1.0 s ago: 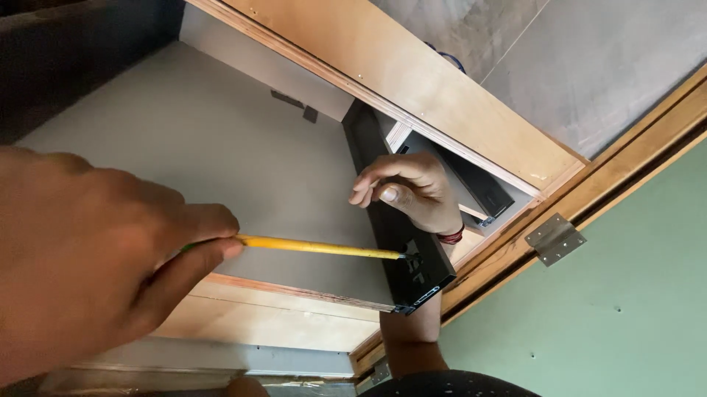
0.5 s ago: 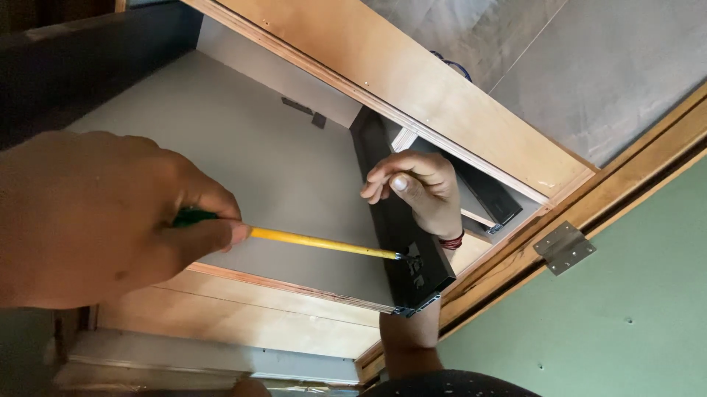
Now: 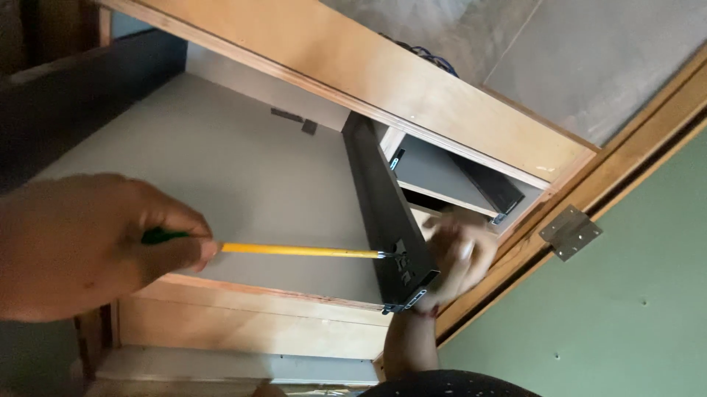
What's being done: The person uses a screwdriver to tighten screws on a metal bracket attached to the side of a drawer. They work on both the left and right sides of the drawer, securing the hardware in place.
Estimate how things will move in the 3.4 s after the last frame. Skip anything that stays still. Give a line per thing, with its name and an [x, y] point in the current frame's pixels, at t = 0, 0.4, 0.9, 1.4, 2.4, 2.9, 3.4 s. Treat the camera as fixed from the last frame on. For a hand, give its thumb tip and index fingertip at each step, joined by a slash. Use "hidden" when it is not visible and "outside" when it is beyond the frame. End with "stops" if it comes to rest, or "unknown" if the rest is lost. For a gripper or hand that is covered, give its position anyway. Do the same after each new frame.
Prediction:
yellow screwdriver with green handle: [265, 249] [261, 247] [261, 239] [266, 231] [228, 199] [258, 202] [179, 282]
wide gray drawer with black sides: [226, 171] [226, 171] [226, 171] [226, 171] [226, 171] [236, 159] [236, 104]
small metal drawer-front bracket: [415, 298] [416, 290] [441, 304] [445, 292] [435, 291] [402, 294] [359, 315]
left hand: [207, 257]/[186, 273] [215, 256]/[189, 282] [211, 255]/[194, 267] [207, 248]/[207, 218] [150, 221]/[133, 196] [172, 214]/[156, 186] [125, 313]/[104, 316]
right hand: [468, 244]/[460, 230] [390, 311]/[420, 270] [446, 333]/[450, 287] [454, 322]/[457, 273] [446, 313]/[443, 279] [415, 293]/[405, 288] [366, 308]/[358, 301]

